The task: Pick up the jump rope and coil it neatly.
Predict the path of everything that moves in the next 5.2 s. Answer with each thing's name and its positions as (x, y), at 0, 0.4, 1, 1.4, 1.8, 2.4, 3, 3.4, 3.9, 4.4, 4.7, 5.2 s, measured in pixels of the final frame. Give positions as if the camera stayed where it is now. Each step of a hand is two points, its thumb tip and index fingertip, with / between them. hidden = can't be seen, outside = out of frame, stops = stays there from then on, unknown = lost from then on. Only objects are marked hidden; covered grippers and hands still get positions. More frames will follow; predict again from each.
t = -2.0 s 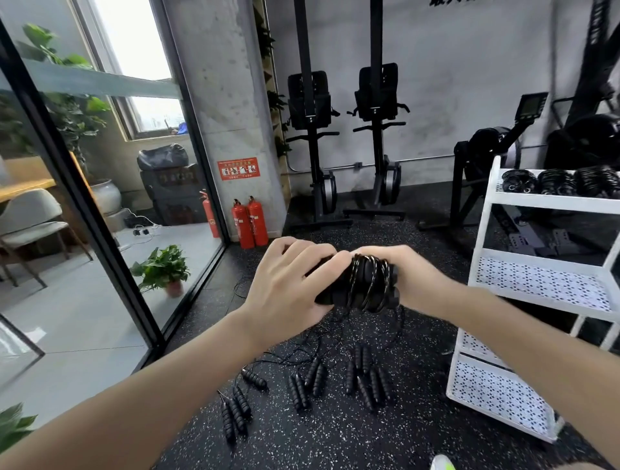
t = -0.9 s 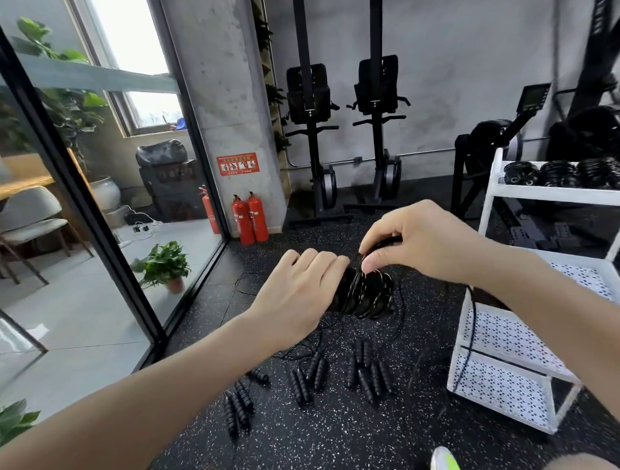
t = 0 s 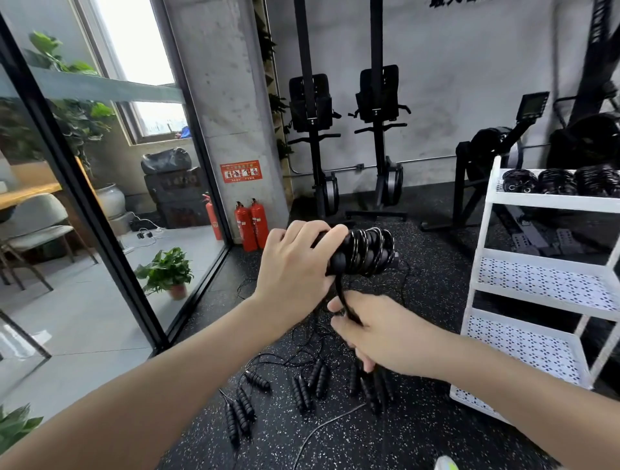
black jump rope: (356, 252) (343, 270) (363, 278) (363, 246) (355, 264) (364, 297) (358, 257) (346, 285) (375, 316) (375, 322) (367, 313) (360, 312)
left hand: (325, 267)/(336, 231) (308, 281)/(322, 248) (331, 276)/(333, 244) (310, 263)/(330, 228) (314, 276)/(324, 251) (329, 296)/(340, 263) (315, 282)/(331, 242) (328, 292)/(330, 267) (370, 349)/(360, 262) (365, 353)/(347, 248) (357, 331)/(354, 267) (348, 332)/(346, 267)
right hand: (332, 313)/(329, 313) (345, 280)/(353, 272) (374, 272)/(373, 283) (337, 312)/(331, 305) (345, 297)/(355, 305) (363, 261)/(357, 263) (341, 316)/(352, 314) (339, 294)/(335, 297) (350, 281)/(350, 274) (372, 286)/(355, 276) (356, 280)/(342, 267) (352, 277)/(352, 270)

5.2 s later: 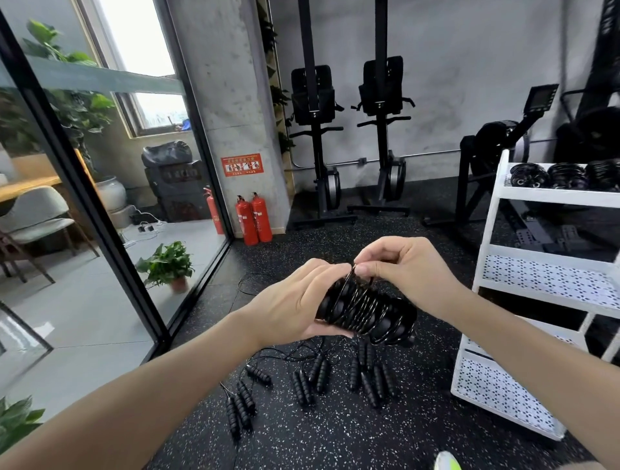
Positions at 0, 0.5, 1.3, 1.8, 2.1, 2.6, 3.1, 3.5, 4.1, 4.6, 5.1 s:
black jump rope: (364, 310) (368, 321) (374, 303) (349, 243) (334, 233) (329, 253) (328, 256) (328, 253) (335, 257) (338, 258) (333, 241)
left hand: (352, 330)/(350, 263) (351, 344)/(353, 263) (363, 333)/(358, 264) (344, 263)/(330, 235) (356, 248)/(336, 236) (326, 232)/(360, 263) (326, 236)/(359, 261) (327, 230)/(358, 260) (336, 235)/(363, 265) (347, 252)/(372, 264) (345, 264)/(361, 255)
right hand: (356, 273)/(357, 266) (362, 269)/(352, 263) (365, 271)/(355, 271) (366, 270)/(355, 254) (347, 266)/(352, 262) (341, 268)/(332, 256) (333, 274)/(338, 270) (343, 267)/(342, 261) (343, 266)/(341, 261) (350, 267)/(358, 262) (349, 255)/(362, 256)

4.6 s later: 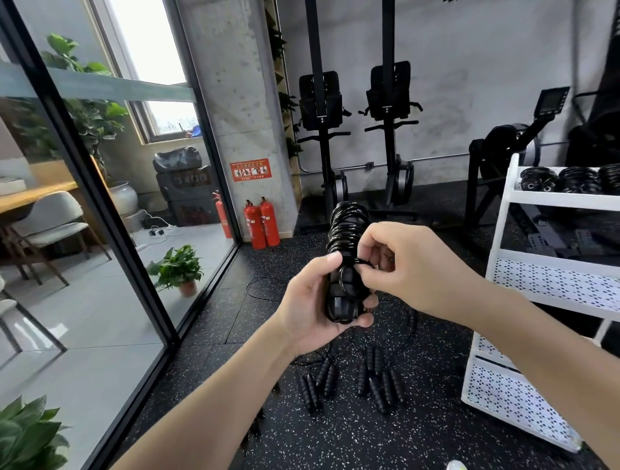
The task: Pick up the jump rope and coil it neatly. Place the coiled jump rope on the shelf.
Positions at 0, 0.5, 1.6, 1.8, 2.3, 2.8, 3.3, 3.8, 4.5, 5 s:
black jump rope: (347, 262) (343, 245) (348, 266) (351, 264) (347, 271) (372, 257) (506, 200) (577, 262) (605, 277) (611, 284)
left hand: (356, 256)/(380, 268) (354, 268)/(369, 259) (365, 291)/(372, 280) (360, 248)/(387, 273) (350, 262)/(384, 280) (391, 258)/(390, 253) (534, 233)/(524, 174) (611, 287)/(586, 235) outside/(606, 266) (612, 301)/(604, 283)
right hand: (359, 270)/(366, 266) (358, 259)/(371, 260) (361, 278)/(363, 283) (366, 281)/(371, 280) (388, 252)/(395, 254) (397, 249)/(393, 230) (532, 178)/(520, 173) (599, 248)/(590, 249) (618, 281)/outside (619, 284)/outside

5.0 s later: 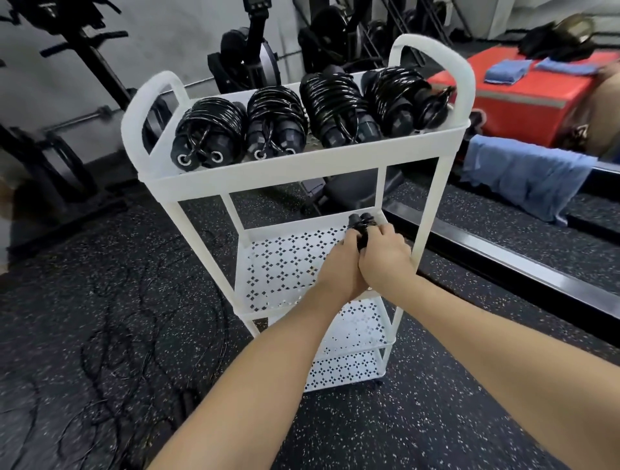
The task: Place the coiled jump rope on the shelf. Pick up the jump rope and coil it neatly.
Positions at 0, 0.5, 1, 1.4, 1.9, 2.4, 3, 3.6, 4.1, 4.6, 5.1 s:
black jump rope: (213, 443) (213, 443) (213, 443) (213, 443) (209, 432) (220, 424) (222, 392) (82, 410) outside hidden hidden
left hand: (369, 267)/(356, 244) (294, 324)/(293, 297) outside outside (196, 458)/(197, 456) (207, 442)/(203, 436) (210, 410)/(199, 403) (35, 465)/(13, 447) unknown
right hand: (369, 244)/(370, 237) (299, 302)/(290, 290) outside outside (215, 447)/(220, 443) (217, 440)/(229, 431) (220, 411)/(227, 407) outside unknown

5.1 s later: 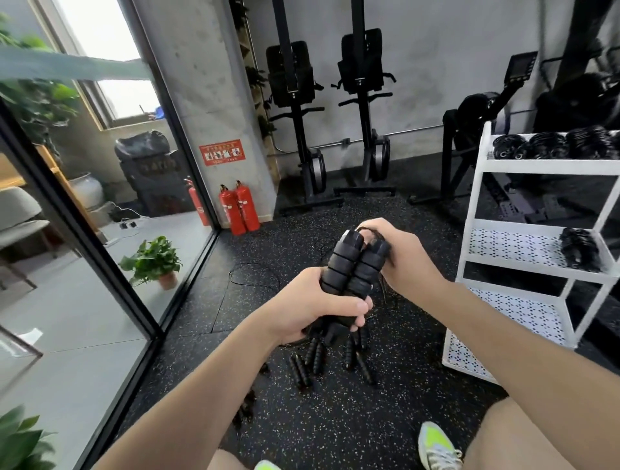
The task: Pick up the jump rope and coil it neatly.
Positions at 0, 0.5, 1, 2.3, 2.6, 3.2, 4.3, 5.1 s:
black jump rope: (352, 273) (337, 258) (327, 248) (359, 257) (348, 224) (325, 245) (339, 250) (333, 253)
left hand: (362, 312)/(366, 301) (354, 291)/(350, 286) (315, 263)/(317, 239) (328, 261)/(352, 217) (331, 246)/(331, 205) (279, 260)/(302, 225) (339, 267)/(315, 234) (293, 263)/(318, 238)
right hand: (377, 245)/(360, 236) (358, 277)/(357, 277) (357, 273)/(362, 278) (379, 249)/(383, 285) (356, 249)/(343, 280) (348, 255)/(353, 261) (339, 273)/(329, 300) (346, 270)/(362, 268)

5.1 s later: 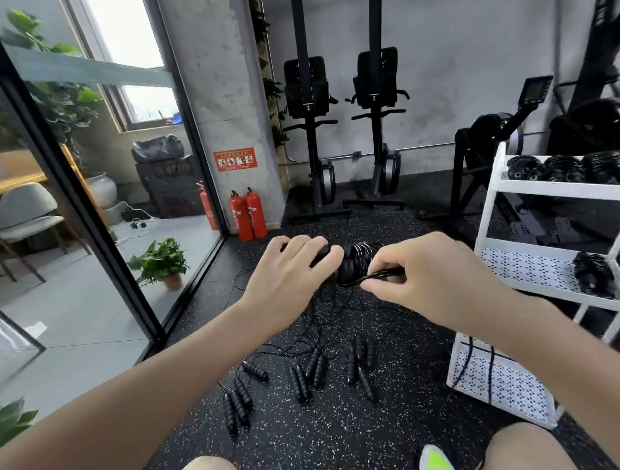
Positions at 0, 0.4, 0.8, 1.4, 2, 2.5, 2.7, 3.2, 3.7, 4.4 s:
black jump rope: (347, 264) (364, 290) (365, 286) (342, 242) (367, 295) (369, 289) (363, 263) (351, 266) (372, 302) (367, 245)
left hand: (305, 271)/(332, 248) (323, 268)/(339, 264) (331, 273)/(345, 254) (303, 256)/(322, 229) (327, 280)/(345, 266) (331, 287)/(339, 268) (331, 278)/(333, 252) (308, 281)/(329, 256) (331, 295)/(343, 285) (329, 253)/(338, 244)
right hand: (361, 281)/(376, 280) (370, 273)/(363, 262) (362, 272)/(369, 285) (334, 307)/(329, 300) (357, 282)/(368, 264) (369, 291)/(362, 286) (349, 298)/(337, 309) (347, 293)/(351, 293) (365, 268)/(357, 262) (354, 305)/(352, 275)

